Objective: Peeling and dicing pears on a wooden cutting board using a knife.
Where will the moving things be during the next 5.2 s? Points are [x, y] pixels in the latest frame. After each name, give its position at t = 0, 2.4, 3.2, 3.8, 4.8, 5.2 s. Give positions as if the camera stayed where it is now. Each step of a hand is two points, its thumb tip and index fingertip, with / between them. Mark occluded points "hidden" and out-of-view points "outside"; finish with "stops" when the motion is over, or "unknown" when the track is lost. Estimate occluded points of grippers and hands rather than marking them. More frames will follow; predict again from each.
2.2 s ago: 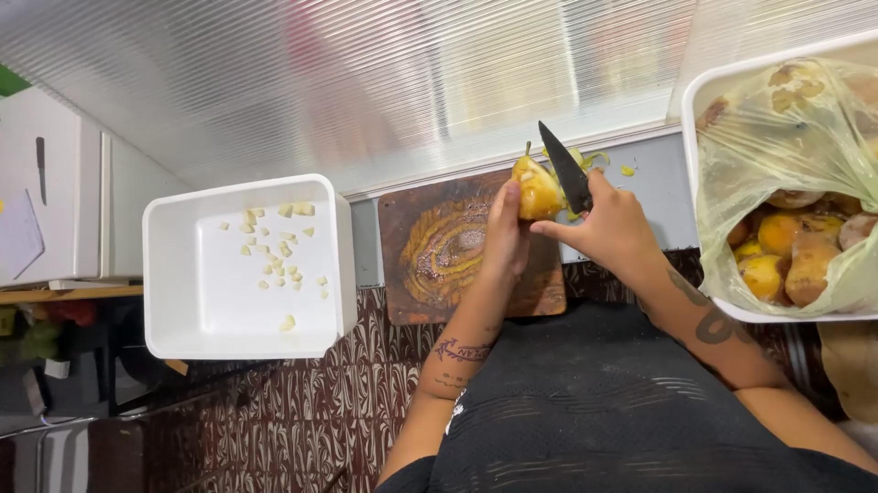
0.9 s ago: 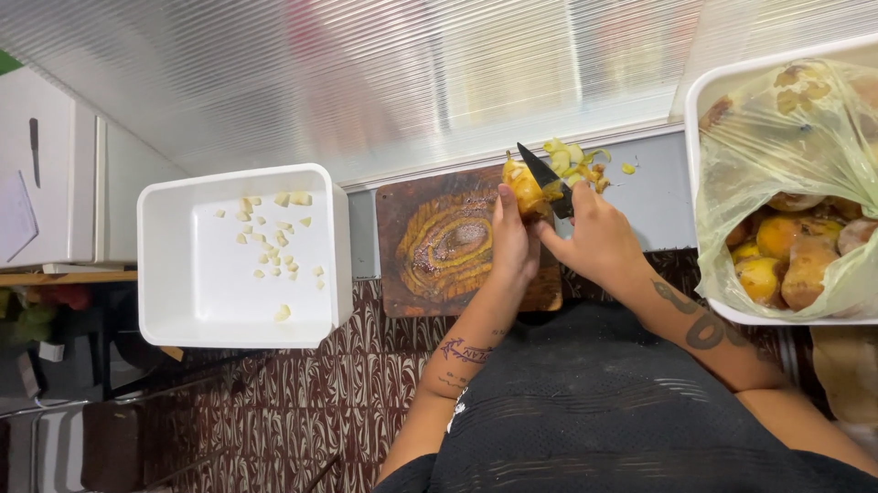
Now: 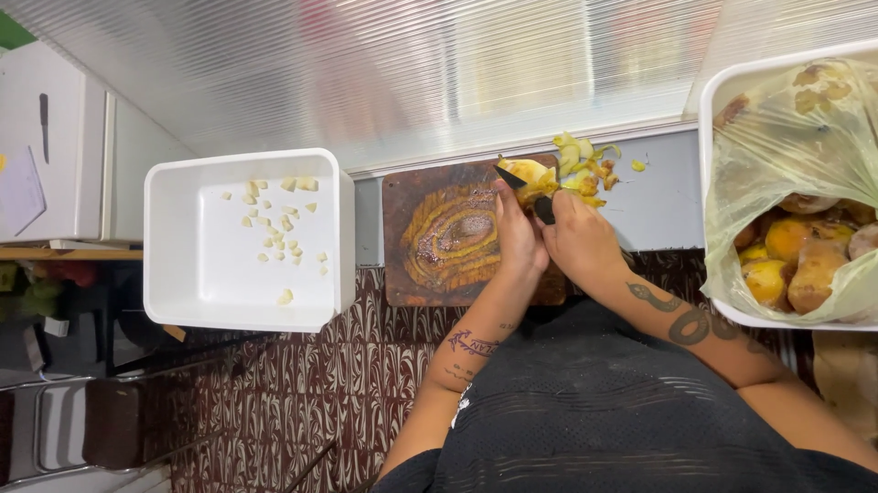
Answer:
yellow pear: [528, 178] [517, 145] [500, 137] [500, 149] [417, 189] [407, 191]
wooden-handled knife: [538, 203] hidden [575, 183] [581, 186] [554, 161] [435, 192]
left hand: [495, 183]/[519, 172] [503, 148]/[510, 150] [474, 134]/[487, 133] [464, 145]/[495, 146] [402, 190]/[416, 171] [371, 193]/[397, 174]
right hand: [555, 228]/[559, 220] [609, 145]/[601, 157] [578, 156]/[570, 206] [560, 186]/[569, 184] [527, 190]/[548, 179] [408, 239]/[434, 200]

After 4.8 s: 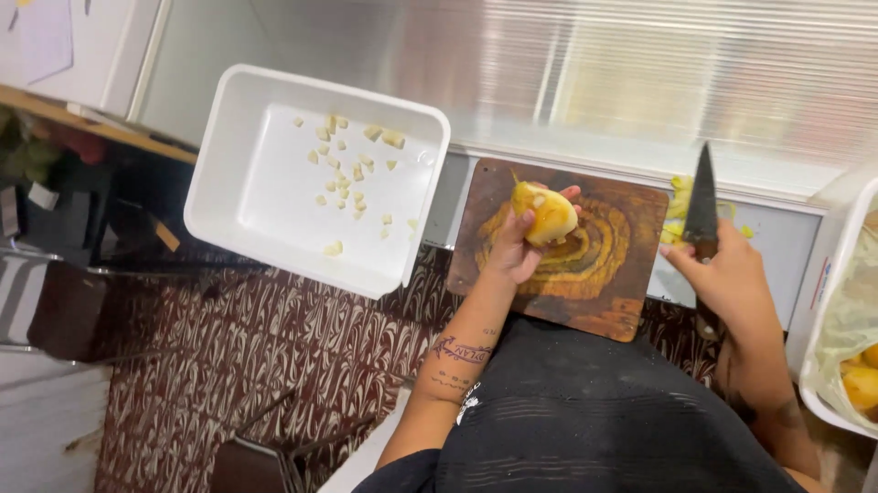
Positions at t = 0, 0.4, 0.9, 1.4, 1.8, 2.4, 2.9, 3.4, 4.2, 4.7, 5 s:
yellow pear: [546, 214] [526, 209] [500, 205] [512, 207] [519, 210] [518, 199] [522, 190] [527, 181] [541, 196] [557, 192] [554, 197]
wooden-handled knife: [704, 233] [586, 231] [551, 211] [557, 213] [561, 213] [558, 212] [553, 208] [581, 206] [693, 236] [720, 258] [712, 256]
left hand: [535, 212]/[546, 193] [487, 198]/[518, 186] [479, 204]/[489, 183] [488, 216]/[501, 184] [497, 233]/[506, 193] [493, 215]/[507, 178] [504, 199]/[517, 165] [484, 184]/[510, 158] [500, 178]/[532, 166] [527, 173]/[552, 171] [531, 171]/[556, 169]
right hand: [662, 252]/[685, 247] [537, 270]/[577, 237] [504, 251]/[552, 230] [512, 237]/[554, 229] [514, 239]/[558, 227] [524, 229]/[566, 230] [526, 220]/[565, 226] [560, 208]/[575, 233] [720, 208]/[683, 242] [744, 215]/[686, 218] [737, 230]/[716, 232]

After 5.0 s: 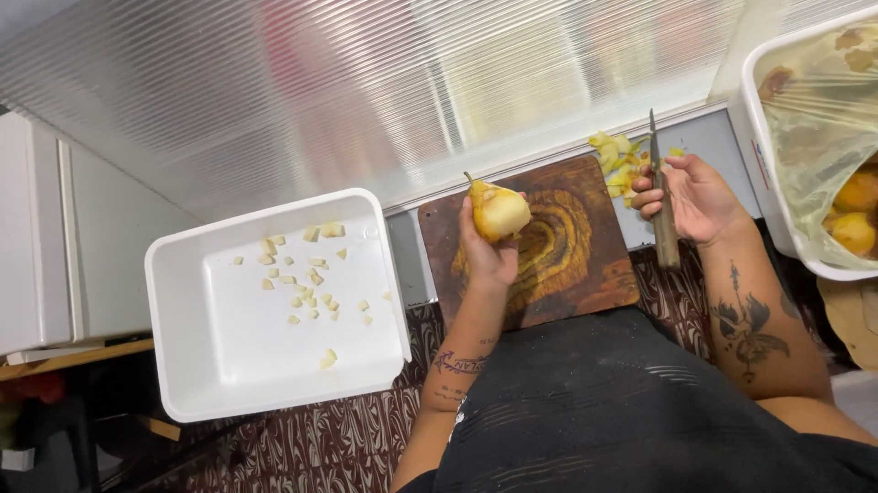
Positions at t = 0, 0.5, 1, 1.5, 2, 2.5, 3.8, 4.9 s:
yellow pear: [498, 211] [520, 217] [523, 242] [515, 253] [497, 241] [503, 240] [569, 172] [557, 192]
wooden-handled knife: [660, 192] [676, 194] [560, 218] [550, 235] [527, 238] [529, 219] [603, 160] [665, 196]
left hand: [465, 200]/[487, 186] [485, 205]/[509, 191] [495, 269]/[504, 216] [505, 299]/[492, 246] [492, 276]/[486, 229] [478, 283]/[482, 227] [540, 149]/[562, 138] [514, 169]/[553, 168]
right hand: [666, 159]/[651, 169] [649, 186]/[635, 178] [531, 274]/[584, 244] [518, 288]/[565, 253] [507, 264]/[549, 249] [499, 275]/[551, 233] [580, 171]/[613, 190] [683, 143]/[626, 181]

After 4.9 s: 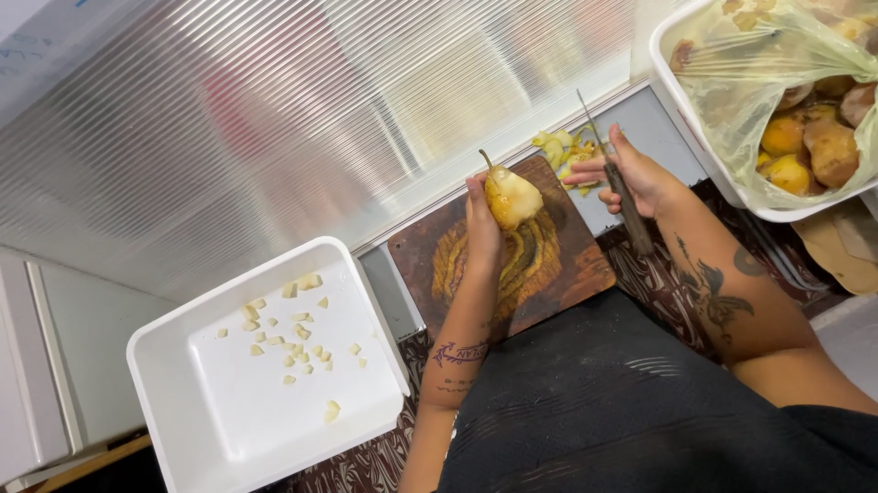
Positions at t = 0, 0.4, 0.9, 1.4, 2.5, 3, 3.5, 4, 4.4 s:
yellow pear: [510, 196] [503, 197] [499, 204] [515, 188] [529, 172] [539, 174] [556, 170] [552, 169] [540, 179]
wooden-handled knife: [613, 175] [604, 177] [555, 209] [570, 203] [573, 183] [569, 188] [567, 188] [583, 185] [615, 174]
left hand: [463, 184]/[502, 174] [465, 186]/[499, 175] [470, 191]/[503, 184] [482, 179]/[516, 169] [499, 160]/[521, 150] [507, 167]/[528, 160] [524, 162]/[542, 153] [517, 161]/[536, 148] [513, 167]/[517, 166]
right hand: [615, 124]/[575, 169] [577, 189]/[591, 167] [550, 224]/[549, 212] [568, 220]/[560, 206] [579, 196]/[596, 205] [577, 200]/[591, 206] [582, 203]/[591, 207] [581, 192]/[599, 206] [608, 140]/[601, 187]

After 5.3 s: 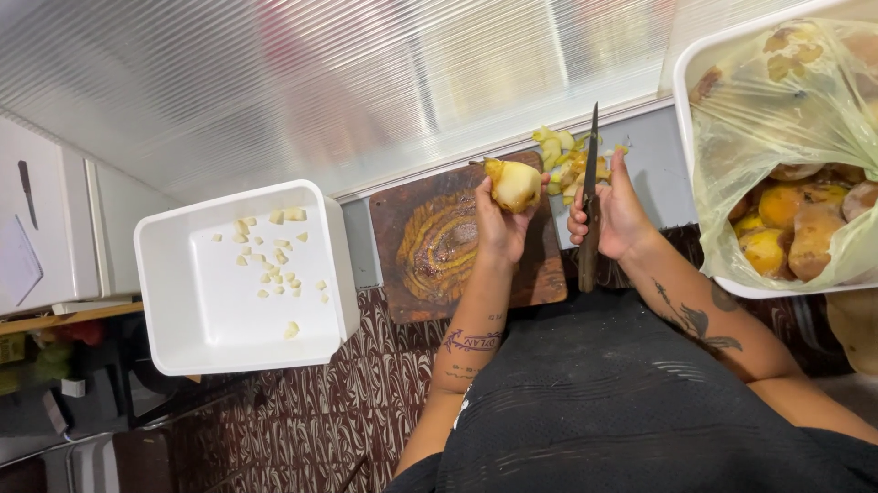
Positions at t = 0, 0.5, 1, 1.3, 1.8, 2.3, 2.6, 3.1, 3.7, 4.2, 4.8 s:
yellow pear: [514, 185] [510, 195] [509, 201] [503, 198] [517, 193] [532, 188] [528, 183] [527, 180] [536, 161] [554, 176] [543, 175]
wooden-handled knife: [590, 200] [559, 222] [553, 223] [544, 232] [547, 222] [568, 216] [560, 218] [552, 202] [561, 190] [603, 163] [603, 168]
left hand: [486, 174]/[516, 165] [485, 182]/[511, 168] [492, 201]/[501, 169] [489, 200]/[495, 171] [493, 209]/[501, 178] [504, 189]/[511, 165] [500, 188]/[508, 163] [503, 187]/[510, 163] [510, 151]/[526, 134] [545, 158]/[554, 158] [552, 193]/[538, 163]
right hand: [622, 149]/[580, 205] [549, 223]/[556, 175] [542, 228]/[540, 172] [537, 240]/[532, 185] [539, 232]/[536, 178] [560, 222]/[563, 166] [551, 225]/[554, 171] [540, 209]/[546, 155] [553, 183]/[572, 133] [595, 164]/[623, 148] [614, 143]/[597, 191]

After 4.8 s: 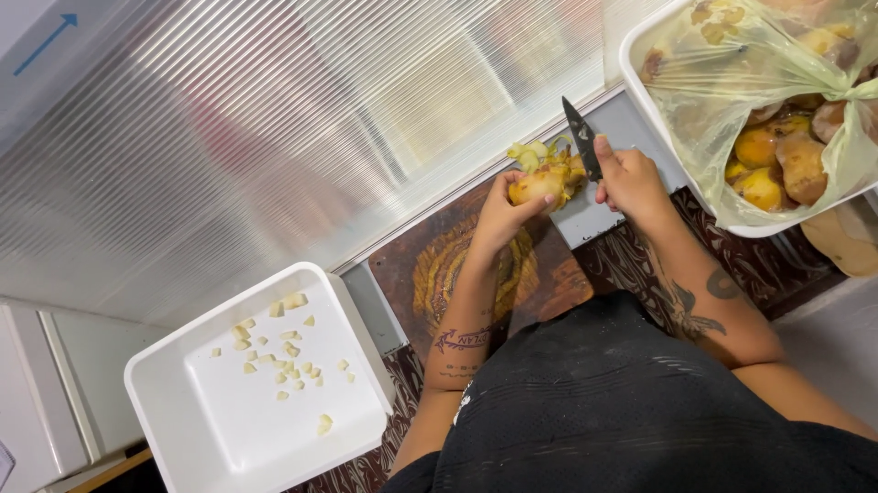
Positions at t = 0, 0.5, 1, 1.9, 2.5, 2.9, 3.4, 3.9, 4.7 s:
yellow pear: [538, 188] [547, 189] [544, 197] [542, 196] [517, 195] [488, 220] [479, 232] [499, 256] [461, 263]
wooden-handled knife: [593, 164] [603, 160] [618, 145] [601, 145] [618, 151] [571, 182] [531, 212] [525, 228] [526, 264]
left hand: [555, 201]/[527, 178] [545, 190]/[545, 175] [542, 196]/[543, 182] [549, 214]/[535, 181] [527, 217]/[497, 174] [507, 244]/[459, 215] [471, 242]/[471, 233] [470, 261]/[465, 243] [459, 272]/[453, 266]
right hand: [596, 139]/[593, 187] [566, 176]/[596, 159] [583, 160]/[599, 134] [561, 167]/[579, 139] [606, 165]/[623, 142] [560, 210]/[554, 180] [514, 247]/[511, 208] [525, 279]/[495, 228] [560, 286]/[541, 268]

